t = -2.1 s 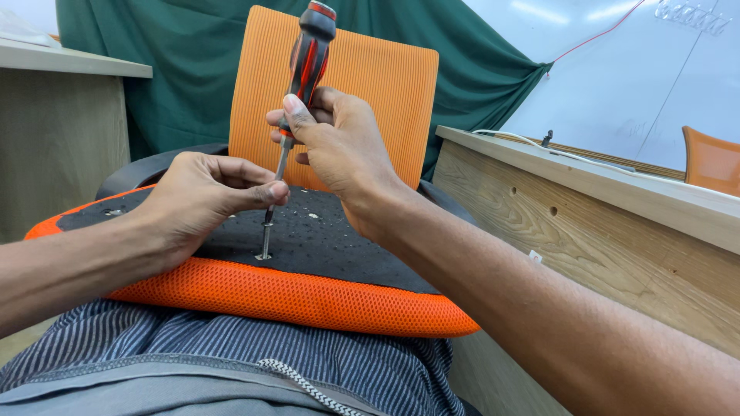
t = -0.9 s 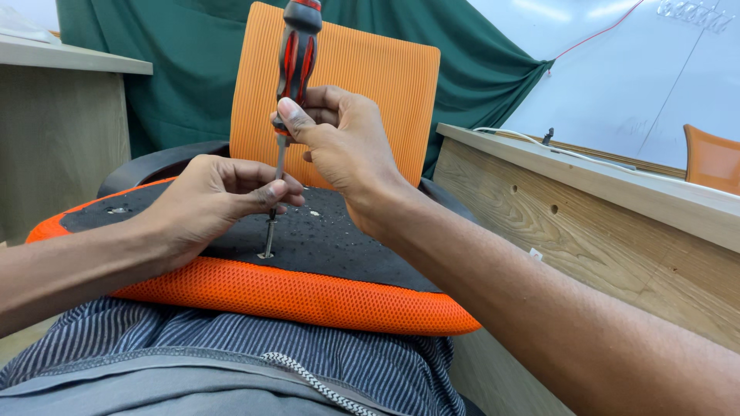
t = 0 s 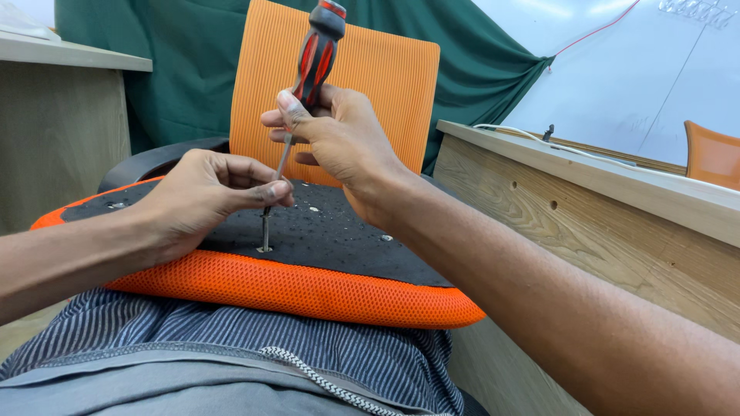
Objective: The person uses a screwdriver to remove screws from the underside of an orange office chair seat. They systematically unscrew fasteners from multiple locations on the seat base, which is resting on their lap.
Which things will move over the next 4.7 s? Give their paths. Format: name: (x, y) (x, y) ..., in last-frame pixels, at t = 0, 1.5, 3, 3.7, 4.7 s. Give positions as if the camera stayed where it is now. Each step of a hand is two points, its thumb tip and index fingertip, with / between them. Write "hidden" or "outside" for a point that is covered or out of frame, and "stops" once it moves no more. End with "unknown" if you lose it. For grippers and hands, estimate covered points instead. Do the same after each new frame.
red and black screwdriver: (302, 99) (296, 101) (365, 161) (422, 177) (408, 171)
left hand: (282, 191)/(285, 188) (288, 224)/(291, 216) (263, 228)/(256, 221) (259, 228)/(253, 225) (256, 230)/(251, 225)
right hand: (282, 95)/(278, 111) (281, 89)/(286, 86) (341, 187)/(344, 194) (396, 194)/(409, 198) (395, 162)/(402, 178)

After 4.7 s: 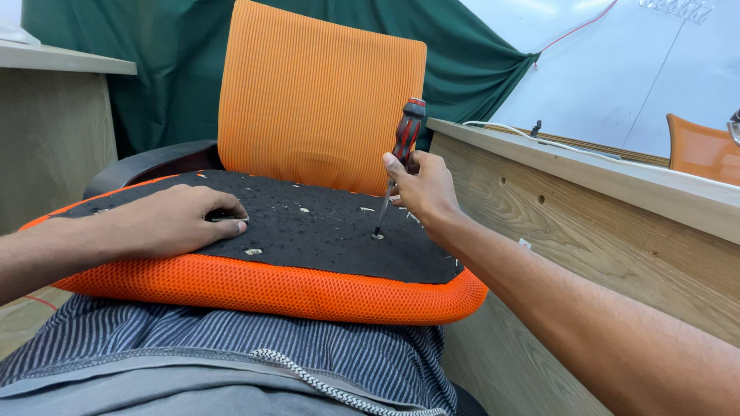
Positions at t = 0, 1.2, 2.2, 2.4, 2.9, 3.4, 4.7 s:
left hand: (247, 227)/(242, 223) (397, 225)/(391, 213) (386, 208)/(396, 205) (388, 207)/(394, 204) (391, 214)/(386, 207) (391, 212)/(378, 215) (398, 206)/(399, 211)
right hand: (385, 156)/(392, 172) (391, 168)/(401, 164) (394, 158)/(396, 161) (397, 157)/(397, 162) (389, 159)/(392, 164) (383, 159)/(380, 162) (396, 153)/(392, 162)

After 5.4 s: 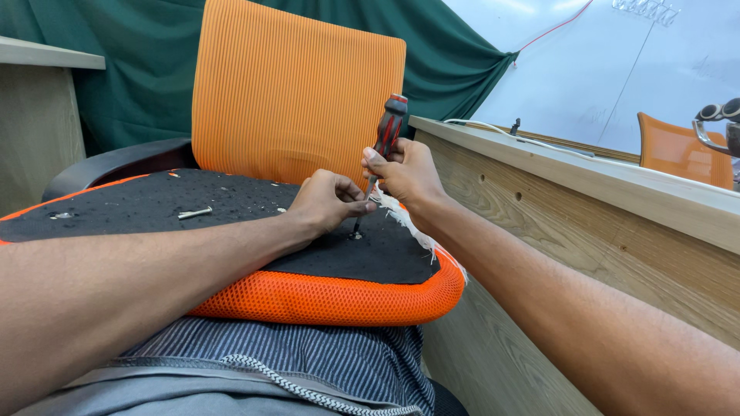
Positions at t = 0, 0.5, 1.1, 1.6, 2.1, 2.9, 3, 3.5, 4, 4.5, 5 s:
left hand: (367, 209)/(357, 208) (372, 204)/(367, 203) (369, 203)/(367, 203) (367, 204)/(362, 206) (371, 207)/(368, 211) (364, 214)/(363, 213) (365, 214)/(365, 211) (373, 204)/(373, 204) (372, 195)/(371, 199) (370, 196)/(367, 199) (368, 202)/(359, 204)
right hand: (367, 149)/(371, 156) (371, 150)/(374, 156) (367, 148)/(371, 155) (367, 147)/(366, 149) (372, 142)/(369, 151) (370, 140)/(370, 151) (371, 140)/(371, 149) (369, 141)/(366, 151) (373, 139)/(370, 146) (369, 142)/(370, 148) (369, 141)/(374, 141)

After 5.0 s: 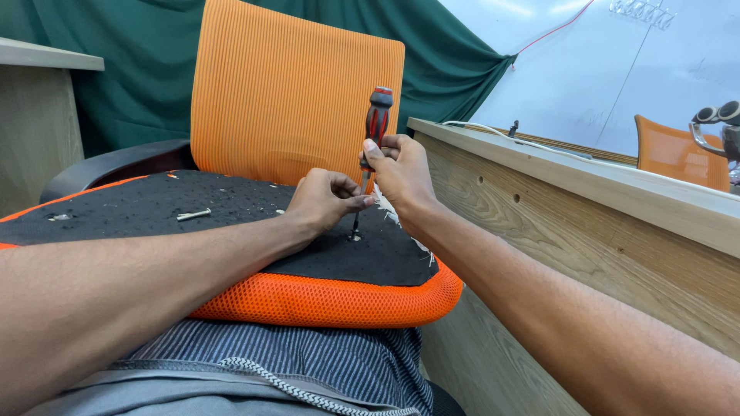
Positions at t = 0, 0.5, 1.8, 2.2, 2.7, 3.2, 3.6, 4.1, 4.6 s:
right hand: (368, 142)/(374, 142) (375, 138)/(374, 149) (375, 139)/(373, 148) (372, 141)/(373, 147) (370, 146)/(372, 151) (373, 151)/(373, 174) (365, 151)/(365, 164) (366, 152)/(373, 156) (366, 153)/(372, 159)

